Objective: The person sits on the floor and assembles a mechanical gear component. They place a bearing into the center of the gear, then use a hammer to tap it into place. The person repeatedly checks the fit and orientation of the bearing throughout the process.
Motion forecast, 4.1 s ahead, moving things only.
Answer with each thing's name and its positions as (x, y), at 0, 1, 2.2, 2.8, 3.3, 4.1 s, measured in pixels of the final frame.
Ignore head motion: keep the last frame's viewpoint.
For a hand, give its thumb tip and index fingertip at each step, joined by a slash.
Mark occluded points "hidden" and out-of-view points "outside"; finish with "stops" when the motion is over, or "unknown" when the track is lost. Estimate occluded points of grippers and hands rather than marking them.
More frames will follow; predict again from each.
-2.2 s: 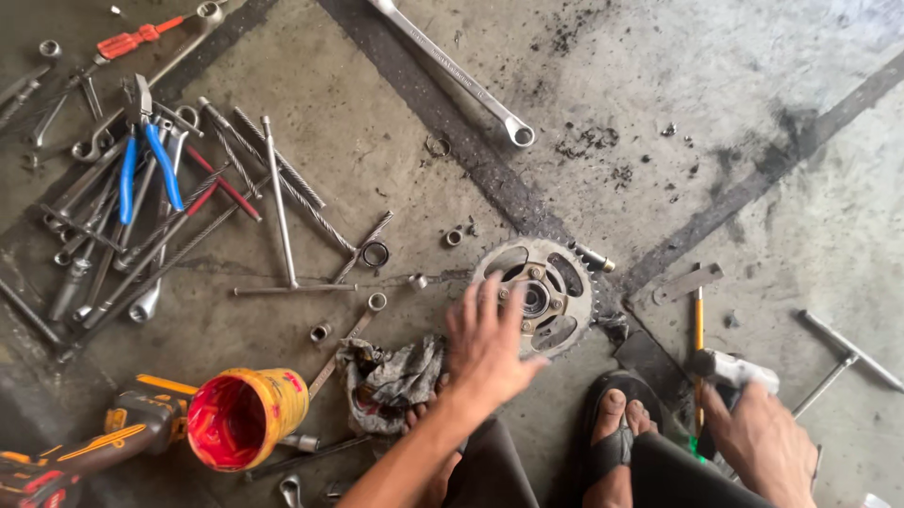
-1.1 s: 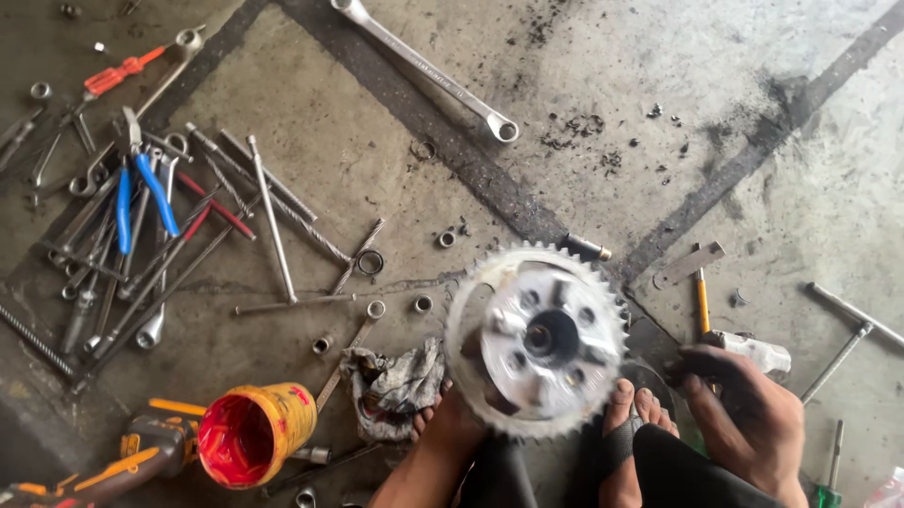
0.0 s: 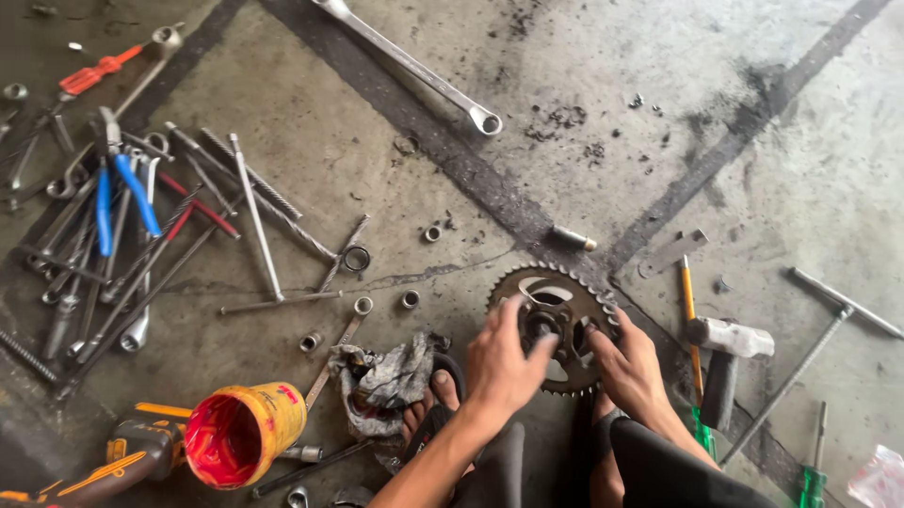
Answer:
toothed sprocket with metal hub: (552, 329) (548, 328) (546, 327) (550, 320) (583, 179) (550, 177)
dirty grey rag: (383, 384) (383, 384) (383, 384) (374, 368) (373, 372) (567, 294)
left hand: (553, 338)/(520, 293) (544, 332)/(542, 334) (540, 332)/(535, 338) (417, 394)/(410, 351) (377, 399)/(376, 372) (511, 328)/(557, 321)
right hand: (591, 326)/(598, 310) (585, 331)/(596, 304) (579, 332)/(595, 302) (598, 311)/(605, 303) (631, 172)/(625, 182) (584, 264)/(573, 234)

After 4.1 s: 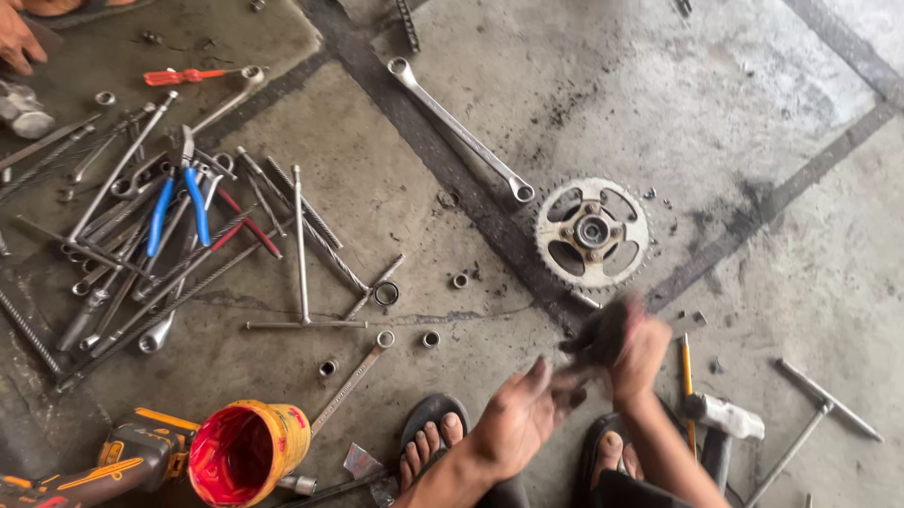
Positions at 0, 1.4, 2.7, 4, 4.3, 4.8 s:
toothed sprocket with metal hub: (592, 233) (589, 222) (570, 369) (576, 370) (581, 379) (587, 367)
cylindrical metal axle sleeve: (585, 299) (611, 319) (642, 381) (635, 382) (628, 386) (608, 374)
dirty grey rag: (600, 343) (362, 424) stops
left hand: (549, 369)/(591, 368) (602, 261)/(590, 194) (496, 382)/(519, 368) (509, 382)/(533, 366) (527, 387)/(544, 367) (535, 376)/(560, 356)
right hand: (623, 313)/(606, 288) (616, 337)/(630, 337) (650, 411)/(673, 365) (650, 401)/(661, 380) (646, 414)/(647, 380) (722, 437)/(762, 430)

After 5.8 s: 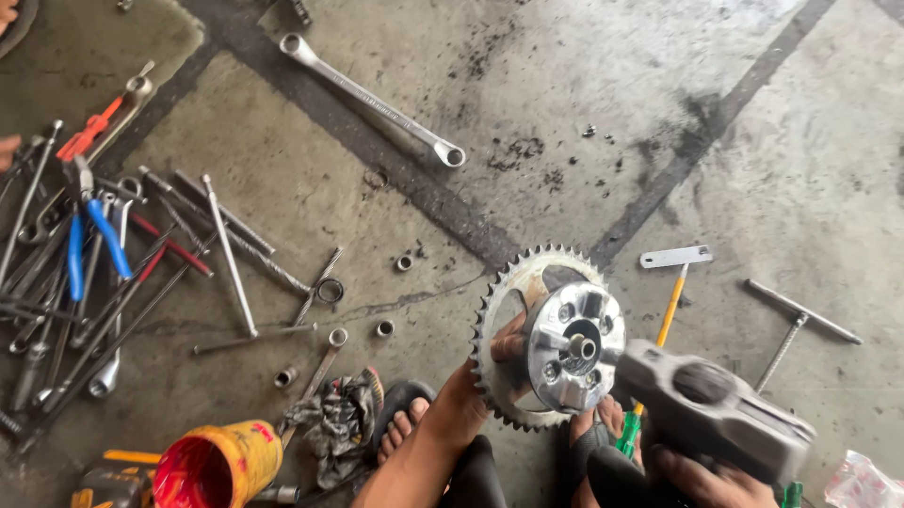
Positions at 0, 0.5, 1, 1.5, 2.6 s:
toothed sprocket with metal hub: (547, 336) (557, 343) (544, 334) (495, 323) (509, 331)
small sledgehammer with black handle: (710, 409) (679, 404) (739, 372) (730, 376) (738, 384)
cylindrical metal axle sleeve: (582, 347) (591, 354) (570, 343) hidden (501, 326)
left hand: (477, 368)/(510, 348) (512, 369)/(542, 337) (522, 349)/(545, 303) (526, 351)/(489, 270) (506, 334)/(494, 318)
right hand: (659, 455)/(662, 396) (649, 459)/(650, 411) (721, 423)/(697, 402) (703, 401)/(702, 421) (544, 356)/(539, 339)

